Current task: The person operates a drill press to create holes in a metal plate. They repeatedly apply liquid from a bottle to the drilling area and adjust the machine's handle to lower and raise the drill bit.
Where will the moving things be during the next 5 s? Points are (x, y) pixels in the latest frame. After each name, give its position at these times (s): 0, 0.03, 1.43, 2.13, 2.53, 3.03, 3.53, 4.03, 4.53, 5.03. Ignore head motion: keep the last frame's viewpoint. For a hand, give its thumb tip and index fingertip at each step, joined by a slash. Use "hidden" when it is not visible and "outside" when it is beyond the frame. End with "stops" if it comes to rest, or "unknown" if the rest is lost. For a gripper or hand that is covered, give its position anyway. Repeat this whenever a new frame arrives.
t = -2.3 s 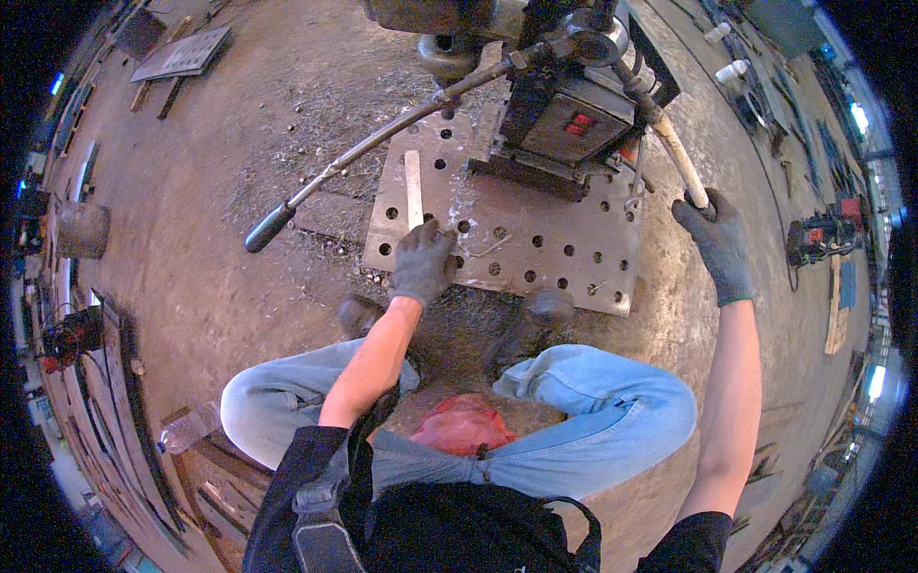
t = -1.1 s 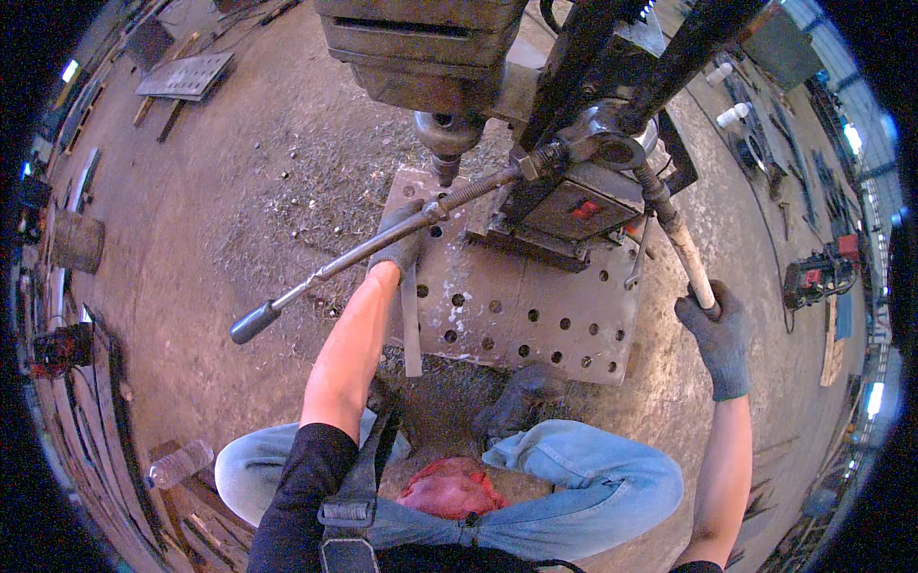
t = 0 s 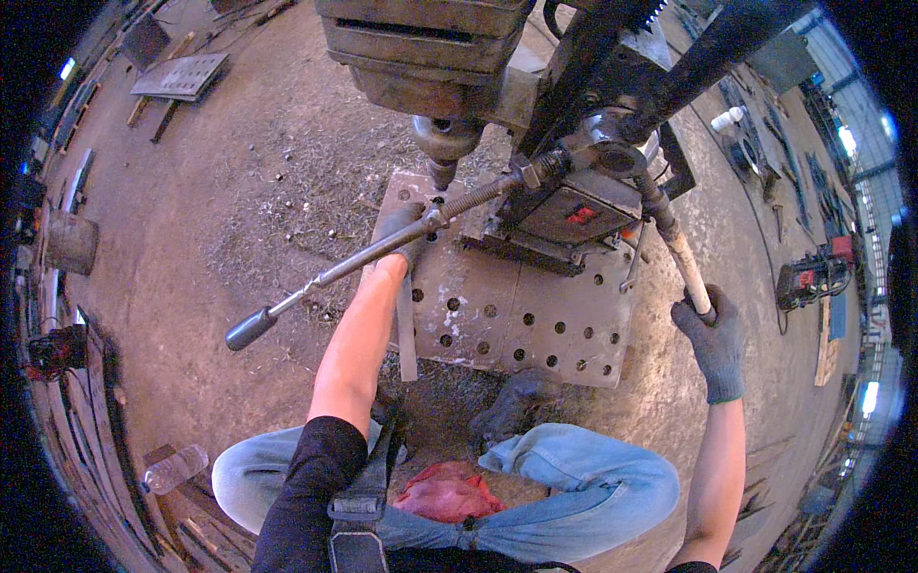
flat wooden stick: (406, 327) (406, 327) (406, 327) (406, 327) (406, 327) (393, 289) (371, 295) (413, 236) (362, 250) (368, 285)
three-spoke drill press feed handle: (612, 146) (614, 147) (602, 139) (603, 140) (613, 140) (597, 127) (588, 123) (591, 128) (589, 113) (591, 117)
left hand: (427, 219)/(419, 221) (428, 217)/(420, 219) (426, 215)/(416, 216) (367, 188)/(367, 194) (403, 224)/(399, 225) (412, 312)/(380, 289) (368, 318)/(352, 320) (405, 241)/(413, 248) (377, 269)/(375, 270) (439, 314)/(429, 299)
right hand: (676, 307)/(689, 292) (677, 306)/(689, 291) (673, 300)/(685, 284) (675, 301)/(686, 287) (676, 301)/(688, 286) (674, 292)/(688, 278) (671, 293)/(682, 278) (670, 291)/(684, 275) (670, 287)/(683, 271) (672, 291)/(686, 280)

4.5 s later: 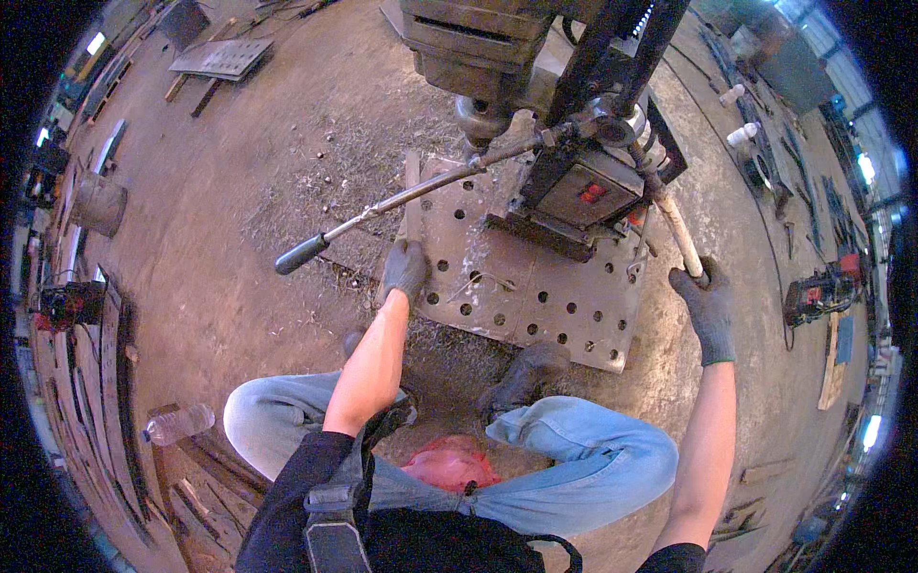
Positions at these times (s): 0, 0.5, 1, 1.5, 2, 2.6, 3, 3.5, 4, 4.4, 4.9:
flat wooden stick: (413, 215) (411, 249) (416, 258) stops
three-spoke drill press feed handle: (611, 123) (613, 126) (626, 134) (631, 139) (634, 145) (631, 142) (623, 135) (636, 148) (622, 133) (617, 123) (611, 114)
thin bent metal rod: (493, 278) (493, 278) hidden hidden hidden hidden hidden hidden (481, 293) hidden hidden
left hand: (418, 243)/(414, 246) (468, 292)/(460, 278) (451, 215)/(439, 204) (454, 201)/(448, 193) (465, 204)/(458, 192) (456, 194)/(449, 193) (425, 179)/(417, 178) (440, 211)/(434, 216) (479, 277)/(471, 275) (589, 291)/(599, 263) outside
right hand: (674, 274)/(687, 264) (675, 277)/(690, 272) (678, 283)/(690, 273) (678, 287)/(691, 275) (679, 288)/(691, 277) (678, 287)/(691, 276) (678, 284)/(691, 273) (682, 289)/(696, 277) (711, 274)/(724, 268) (859, 120)/(849, 115) (608, 30)/outside

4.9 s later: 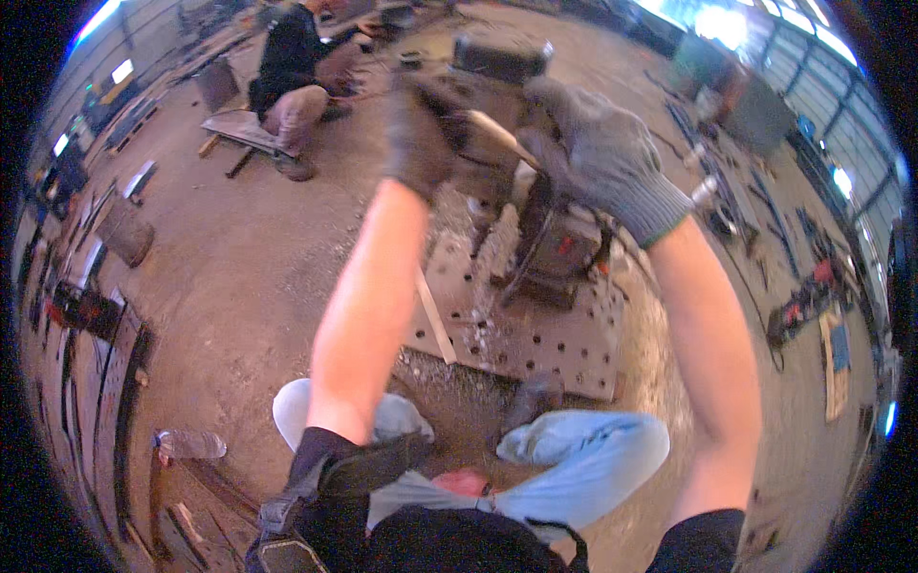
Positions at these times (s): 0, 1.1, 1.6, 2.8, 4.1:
three-spoke drill press feed handle: (552, 175) (579, 195) (514, 146) (568, 184) (542, 172)
whitish plastic squirt bottle: hidden hidden (605, 460) (708, 401) (499, 396)
left hand: (406, 73)/(446, 76) (374, 138)/(385, 135) (373, 277)/(374, 276) (450, 66)/(427, 65) (402, 89)/(392, 79)
right hand: (543, 137)/(551, 94) (651, 292)/(649, 254) (621, 492)/(642, 484) (749, 400)/(739, 377) (486, 387)/(494, 365)

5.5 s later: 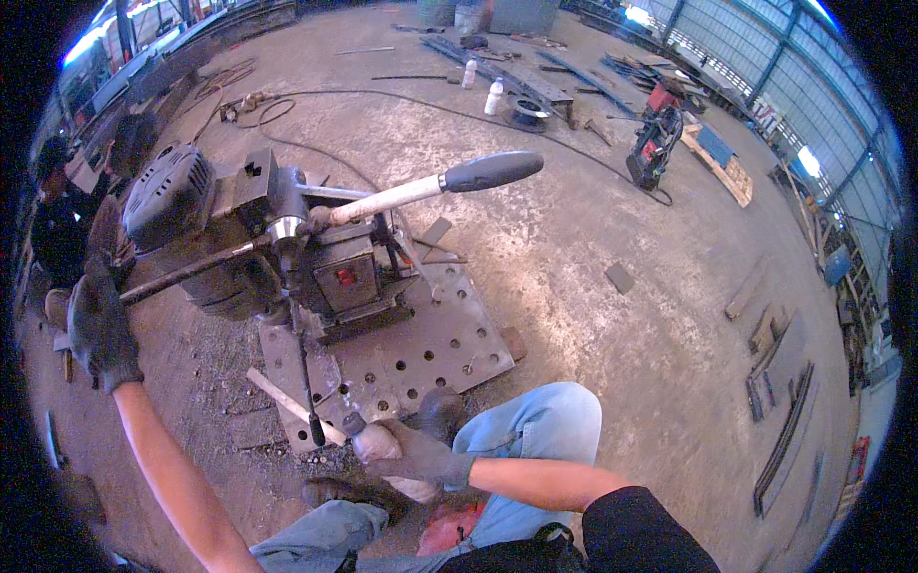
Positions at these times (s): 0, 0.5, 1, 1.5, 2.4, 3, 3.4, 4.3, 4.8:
whitish plastic squirt bottle: (392, 458) (407, 470) (414, 468) (410, 467) (418, 467) (410, 469) stops
right hand: (367, 471)/(374, 428) (371, 461)/(373, 444) (380, 446)/(391, 450) (378, 453)/(386, 444) (382, 452)/(399, 453) (381, 452)/(390, 448) (381, 451)/(391, 449) (377, 453)/(382, 446) (377, 455)/(382, 449)

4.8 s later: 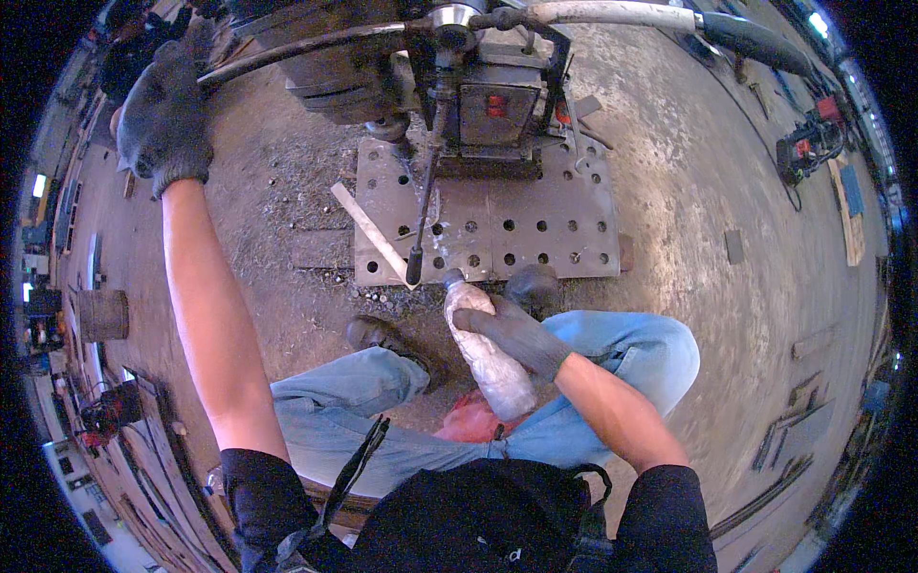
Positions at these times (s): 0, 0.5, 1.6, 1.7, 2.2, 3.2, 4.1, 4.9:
three-spoke drill press feed handle: (452, 20) (456, 34) (428, 20) (428, 21) (430, 21) (444, 22) (449, 24) (448, 28)
left hand: (185, 47)/(175, 65) (183, 47)/(167, 65) (174, 55)/(166, 72) (176, 58)/(169, 76) (182, 62)/(177, 90) (209, 60)/(194, 81) (210, 60)/(191, 89) (209, 58)/(187, 87)

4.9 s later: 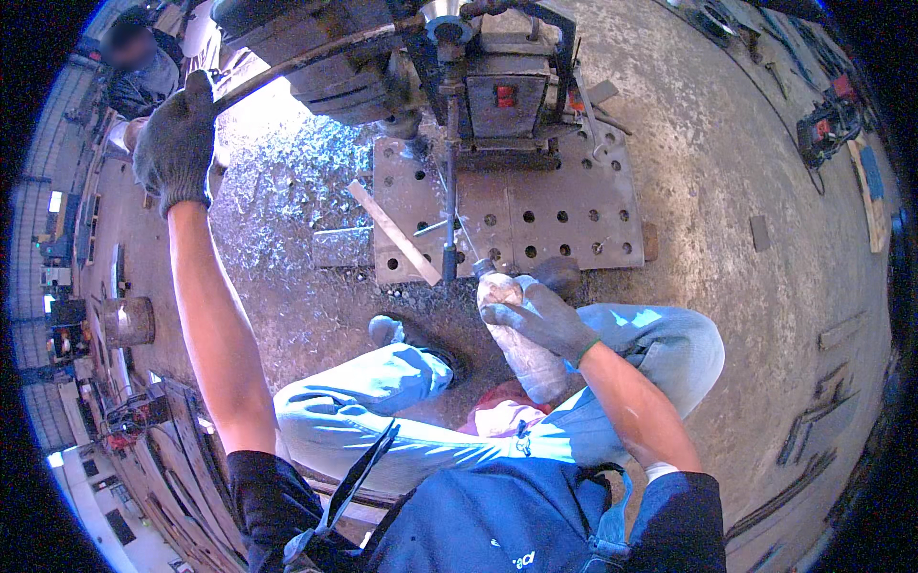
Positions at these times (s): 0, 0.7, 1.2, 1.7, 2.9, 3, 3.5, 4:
whitish plastic squirt bottle: (519, 334) (483, 335) (473, 345) (468, 337) (455, 335) (457, 337) (476, 335) (479, 333)
right hand: (488, 315)/(498, 303) (458, 317)/(463, 298) (445, 308)/(440, 315) (450, 304)/(441, 306) (431, 346)/(443, 296) (432, 346)/(442, 302) (452, 301)/(455, 307) (454, 294)/(455, 311)

